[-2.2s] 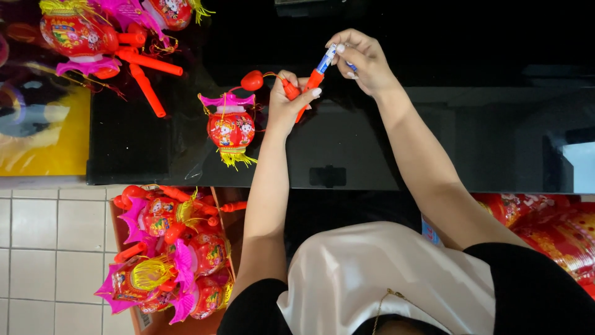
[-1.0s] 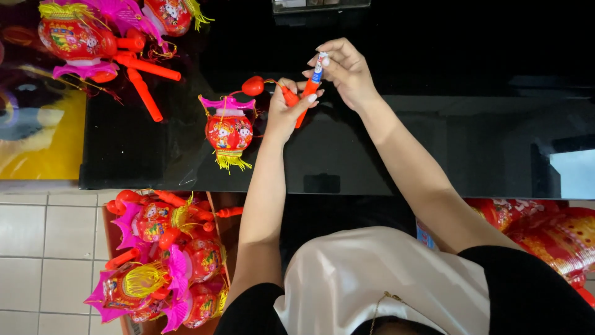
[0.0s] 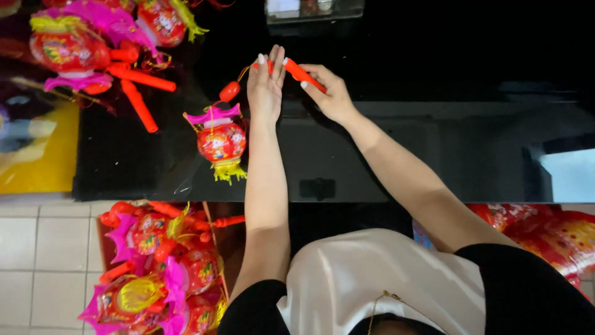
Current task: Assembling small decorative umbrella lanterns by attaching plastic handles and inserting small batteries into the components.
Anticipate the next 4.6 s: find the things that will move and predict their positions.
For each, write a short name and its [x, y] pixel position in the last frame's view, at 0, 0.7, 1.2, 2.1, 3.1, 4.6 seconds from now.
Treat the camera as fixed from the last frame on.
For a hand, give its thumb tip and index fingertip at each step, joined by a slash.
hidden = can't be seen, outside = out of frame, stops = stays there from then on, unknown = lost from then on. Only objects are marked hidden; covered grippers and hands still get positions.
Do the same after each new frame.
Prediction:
red lantern with pink roof and yellow tassel: [221, 141] [223, 138] [223, 138] [226, 132] [232, 124] [260, 102]
red plastic handle tube: [305, 77] [308, 85] [306, 86] [308, 83] [310, 95] [323, 107]
left hand: [264, 60]/[268, 61] [285, 71]/[280, 60] [287, 75]/[286, 60] [291, 75]/[285, 59] [291, 80]/[288, 58] [281, 111]/[235, 61]
right hand: [304, 84]/[300, 69] [304, 89]/[299, 74] [304, 92]/[312, 87] [305, 88]/[309, 83] [309, 77]/[310, 105] [319, 96]/[310, 113]

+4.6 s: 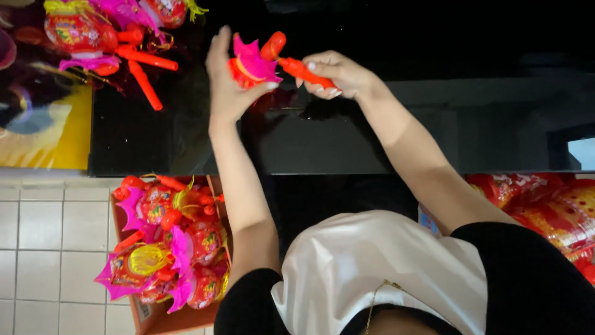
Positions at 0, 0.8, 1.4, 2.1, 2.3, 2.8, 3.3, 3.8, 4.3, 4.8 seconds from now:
red lantern with pink roof and yellow tassel: [249, 71] [287, 94] [296, 100] [293, 106] [295, 120] [307, 137] [279, 104] [253, 101] [239, 91] [232, 98]
red plastic handle tube: [312, 76] [333, 90] [337, 91] [335, 98] [334, 100] [344, 118] [339, 100] [338, 100] [329, 85] [321, 77]
left hand: [273, 82]/[226, 33] [273, 86]/[290, 83] [285, 100]/[293, 88] [315, 128]/[292, 88] [305, 144]/[305, 130] [314, 165]/[316, 159] [273, 100]/[269, 103] [331, 97]/[326, 99] [306, 67]/[309, 61] [297, 68]/[299, 61]
right hand: [307, 65]/[301, 83] [335, 69]/[320, 87] [337, 68]/[324, 84] [336, 102]/[329, 97] [353, 133]/[335, 123] [365, 152]/[345, 147] [338, 76]/[316, 87] [330, 87]/[320, 86] [335, 77]/[329, 94] [343, 75]/[332, 83]

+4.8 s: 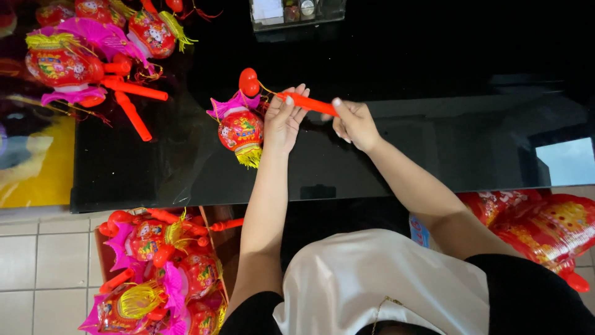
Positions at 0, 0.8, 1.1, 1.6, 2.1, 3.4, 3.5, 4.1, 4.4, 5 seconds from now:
red plastic handle tube: [316, 105] [322, 107] [324, 108] [315, 112] [308, 112] [322, 113] [308, 119] [297, 107] [313, 89] [334, 84]
small blue and white battery: hidden hidden hidden hidden hidden [285, 120] [286, 113] [289, 110] [308, 97] [307, 92]
small blue and white battery: hidden hidden hidden hidden hidden [294, 115] [295, 111] [296, 114] [313, 99] [304, 71]
left hand: [292, 97]/[294, 90] [289, 97]/[292, 91] [291, 96]/[293, 90] [281, 93]/[285, 91] [275, 90]/[285, 93] [275, 91]/[285, 90] [273, 91]/[285, 89] [269, 95]/[281, 93] [259, 95]/[273, 96] [282, 86]/[291, 83]
right hand: [337, 102]/[326, 110] [328, 112]/[326, 102] [327, 112]/[326, 111] [324, 120]/[328, 101] [317, 125]/[317, 125] [306, 104]/[301, 84] [286, 122]/[286, 99] [294, 120]/[287, 94] [309, 100]/[307, 71] [335, 63]/[333, 66]

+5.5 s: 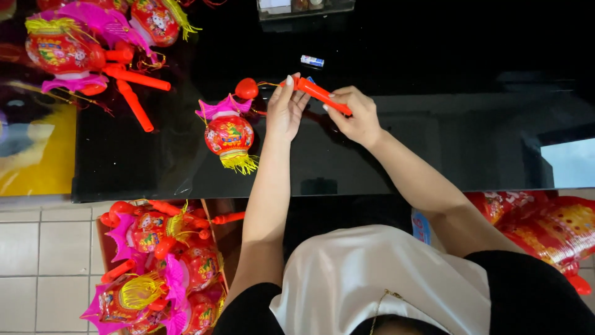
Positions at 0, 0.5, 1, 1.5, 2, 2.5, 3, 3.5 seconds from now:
left hand: [291, 78]/[296, 75] [292, 82]/[292, 77] [293, 82]/[294, 71] [294, 81]/[291, 67] [298, 83]/[295, 67] [301, 85]/[297, 71] stops

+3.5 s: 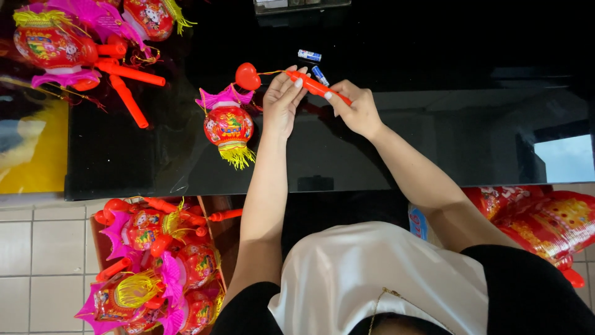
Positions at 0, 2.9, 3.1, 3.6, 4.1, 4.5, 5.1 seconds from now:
red lantern with pink roof and yellow tassel: [228, 126] [228, 126] [228, 126] [228, 126] [238, 116] [249, 110] [294, 122]
red plastic handle tube: [328, 93] [329, 91] [327, 90] [329, 92] [338, 93] [339, 97] [330, 108]
left hand: [302, 82]/[296, 67] [298, 75]/[297, 63] [303, 77]/[299, 64] [312, 81]/[303, 63] [320, 85]/[312, 67] [267, 123]/[222, 76] [291, 131]/[281, 111]

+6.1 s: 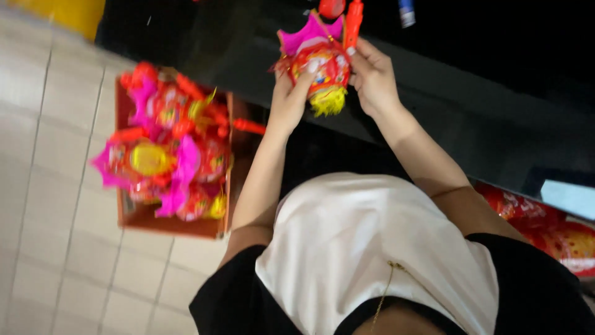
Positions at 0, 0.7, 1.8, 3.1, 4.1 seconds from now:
red lantern with pink roof and yellow tassel: [319, 67] [132, 127] [150, 126] stops
red plastic handle tube: [353, 26] [172, 75] hidden [181, 86] [181, 86]
red lantern with pink roof, yellow tassel and red handle: hidden hidden outside outside [389, 11]
left hand: [312, 65]/[313, 54] [139, 115]/[117, 132] outside outside [386, 67]/outside
right hand: [349, 48]/[344, 30] [156, 116]/[150, 87] outside [382, 54]/outside [367, 54]/[417, 21]

